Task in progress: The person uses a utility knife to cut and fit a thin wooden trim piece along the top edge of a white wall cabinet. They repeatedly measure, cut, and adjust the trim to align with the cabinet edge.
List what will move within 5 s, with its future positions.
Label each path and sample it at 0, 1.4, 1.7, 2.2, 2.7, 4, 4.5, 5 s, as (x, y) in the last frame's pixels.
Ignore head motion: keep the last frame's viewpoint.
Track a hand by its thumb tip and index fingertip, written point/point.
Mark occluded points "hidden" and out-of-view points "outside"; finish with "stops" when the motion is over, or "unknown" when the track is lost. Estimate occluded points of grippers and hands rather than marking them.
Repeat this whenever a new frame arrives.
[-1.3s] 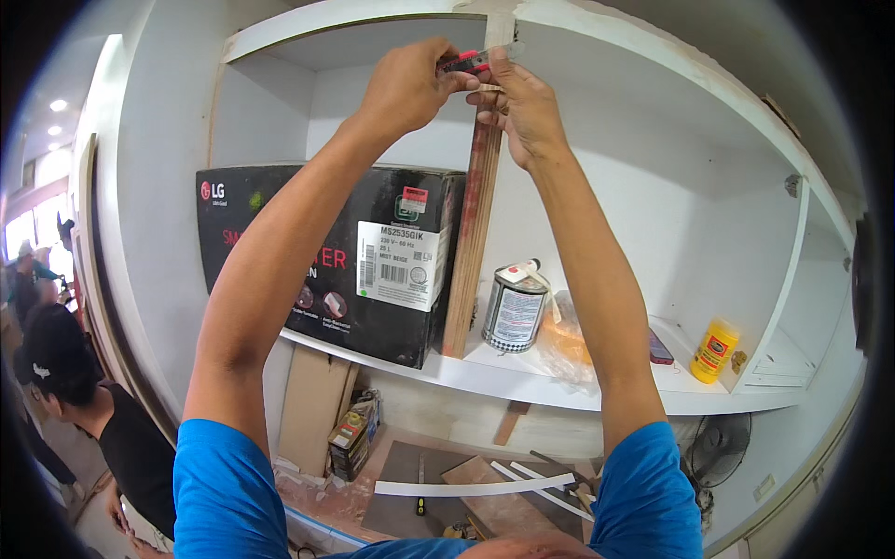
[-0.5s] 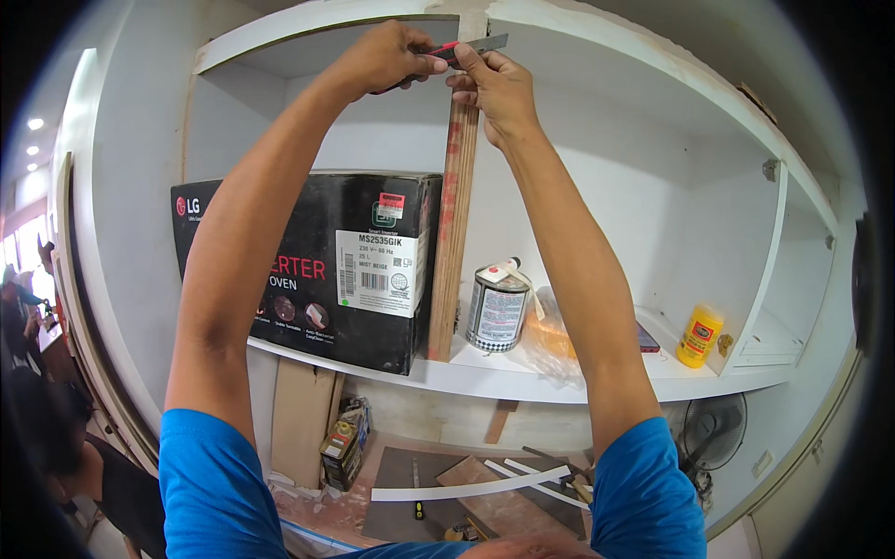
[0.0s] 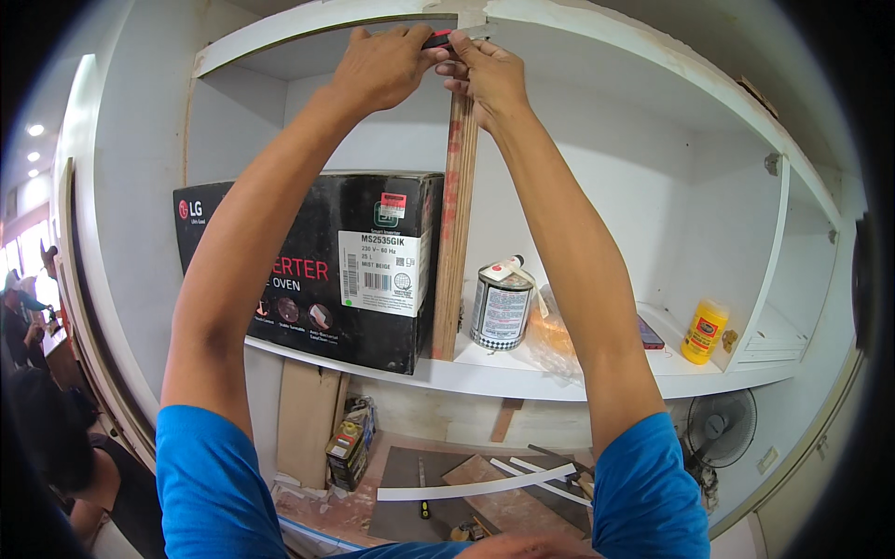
red and black utility knife: (434, 41) (420, 28) (419, 27) (422, 25) (420, 24) (428, 21) stops
left hand: (438, 52)/(423, 39) (423, 38)/(405, 27) (425, 34)/(396, 28) (434, 34)/(400, 28) (433, 33)/(397, 28) (440, 27)/(399, 25) (439, 31)/(401, 25) (447, 30)/(403, 21)
right hand: (453, 33)/(446, 49) (432, 85)/(448, 38) (433, 85)/(448, 38) (436, 88)/(450, 35) (433, 87)/(448, 34) (439, 80)/(458, 35) stops

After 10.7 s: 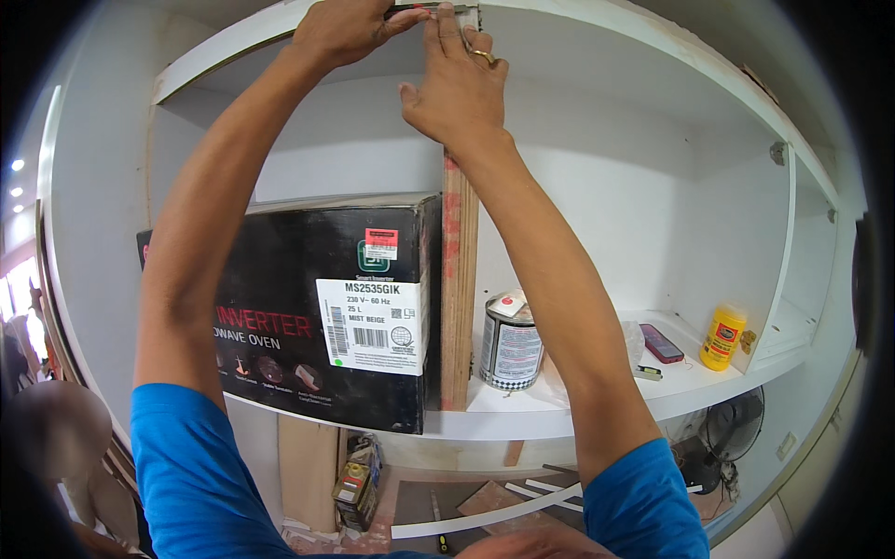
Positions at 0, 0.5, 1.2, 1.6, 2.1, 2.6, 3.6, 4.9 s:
red and black utility knife: (406, 10) (405, 8) (402, 9) (401, 9) (391, 10) (370, 21) (266, 122) outside
left hand: (425, 15)/(370, 20) (422, 14)/(367, 22) (418, 19)/(369, 19) (415, 15)/(358, 23) (409, 15)/(353, 25) (383, 29)/(340, 31) (280, 113)/(246, 148) outside
right hand: (419, 85)/(441, 19) (414, 82)/(437, 15) (413, 87)/(432, 20) (415, 93)/(431, 25) (414, 87)/(425, 19) (409, 78)/(417, 19) outside (472, 54)/outside

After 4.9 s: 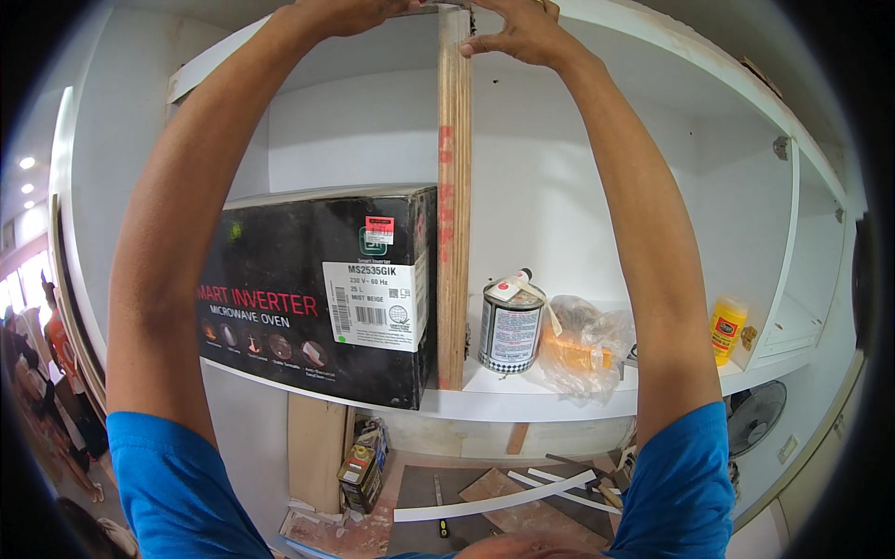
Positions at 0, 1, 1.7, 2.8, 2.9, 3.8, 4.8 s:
red and black utility knife: (413, 4) hidden (400, 42) (417, 31) (417, 30) (410, 26) (339, 112)
left hand: (417, 1)/outside (382, 10)/(376, 0) (403, 48)/(395, 26) (422, 37)/(409, 30) (423, 34)/(415, 27) (419, 28)/(407, 24) (347, 116)/(332, 119)
right hand: (466, 54)/outside (465, 51)/outside (450, 67)/(455, 32) (422, 77)/(438, 37) (422, 78)/(436, 36) (413, 79)/(430, 30) (461, 3)/outside

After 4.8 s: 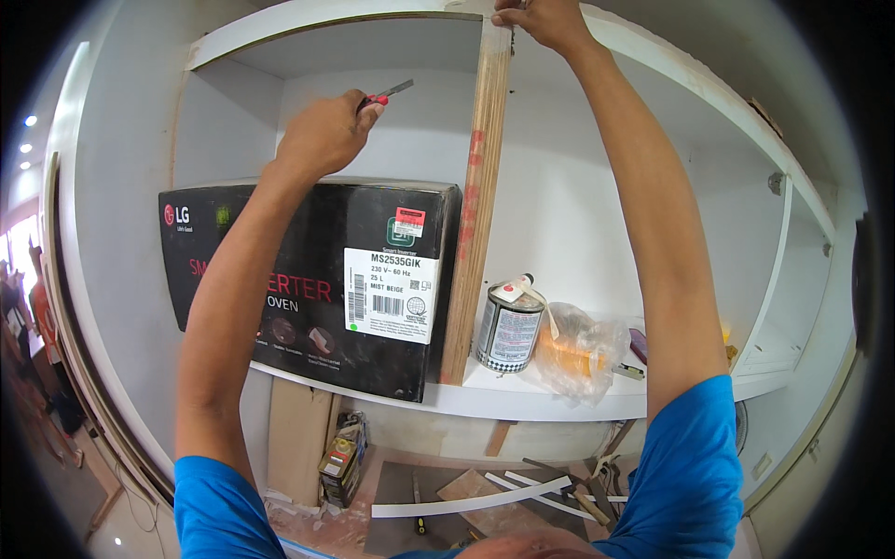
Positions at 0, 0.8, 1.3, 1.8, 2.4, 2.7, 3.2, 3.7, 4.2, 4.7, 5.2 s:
red and black utility knife: (369, 102) (369, 116) (373, 107) (457, 37) (462, 36) (455, 37) (450, 34) (444, 31) (444, 32) (444, 26) (434, 25)
left hand: (378, 106)/(360, 107) (379, 118)/(362, 124) (382, 111)/(367, 105) (460, 48)/(448, 33) (465, 46)/(454, 36) (459, 44)/(449, 33) (459, 40)/(446, 31) (453, 37)/(440, 29) (448, 37)/(443, 24) (450, 32)/(445, 19) (440, 33)/(431, 24)
right hand: (500, 14)/(507, 8) (501, 16)/(510, 14) (514, 47)/(514, 31) (453, 87)/(476, 39) (453, 82)/(479, 38) (446, 82)/(475, 39) (443, 81)/(477, 31) (439, 78)/(472, 32) (439, 84)/(468, 35) (436, 80)/(469, 29) (431, 82)/(461, 29)

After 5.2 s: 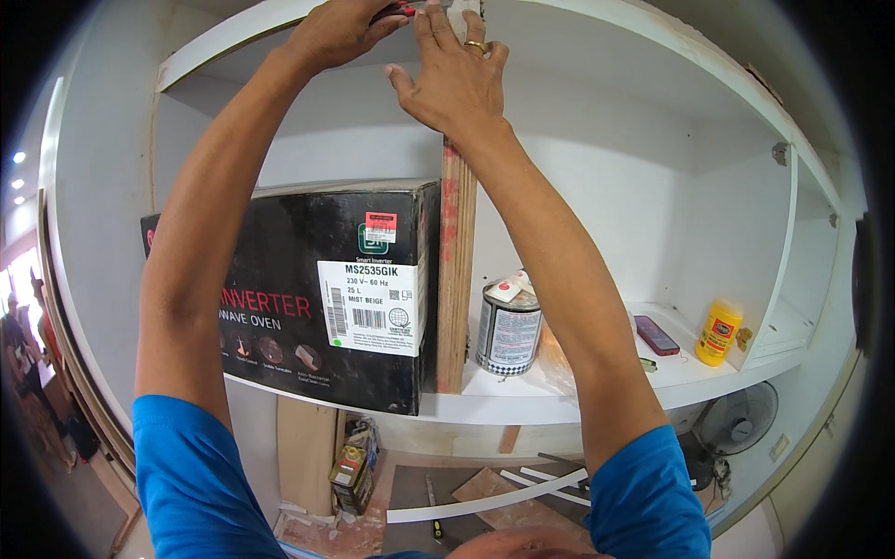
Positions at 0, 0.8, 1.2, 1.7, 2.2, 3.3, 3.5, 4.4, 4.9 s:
red and black utility knife: (399, 11) (409, 12) (414, 11) (408, 11) (415, 6) (353, 32) (324, 39) outside outside
left hand: (405, 19)/(396, 11) (413, 20)/(405, 8) (420, 17)/(406, 8) (418, 17)/(407, 5) (424, 13)/(411, 4) (367, 43)/(351, 37) (336, 42)/(322, 43) outside outside
right hand: (400, 71)/(426, 11) (409, 66)/(438, 14) (407, 66)/(439, 14) (403, 69)/(435, 16) (404, 69)/(437, 13) (426, 45)/outside (411, 59)/(416, 21) (438, 81)/(451, 34) (438, 80)/(451, 33)

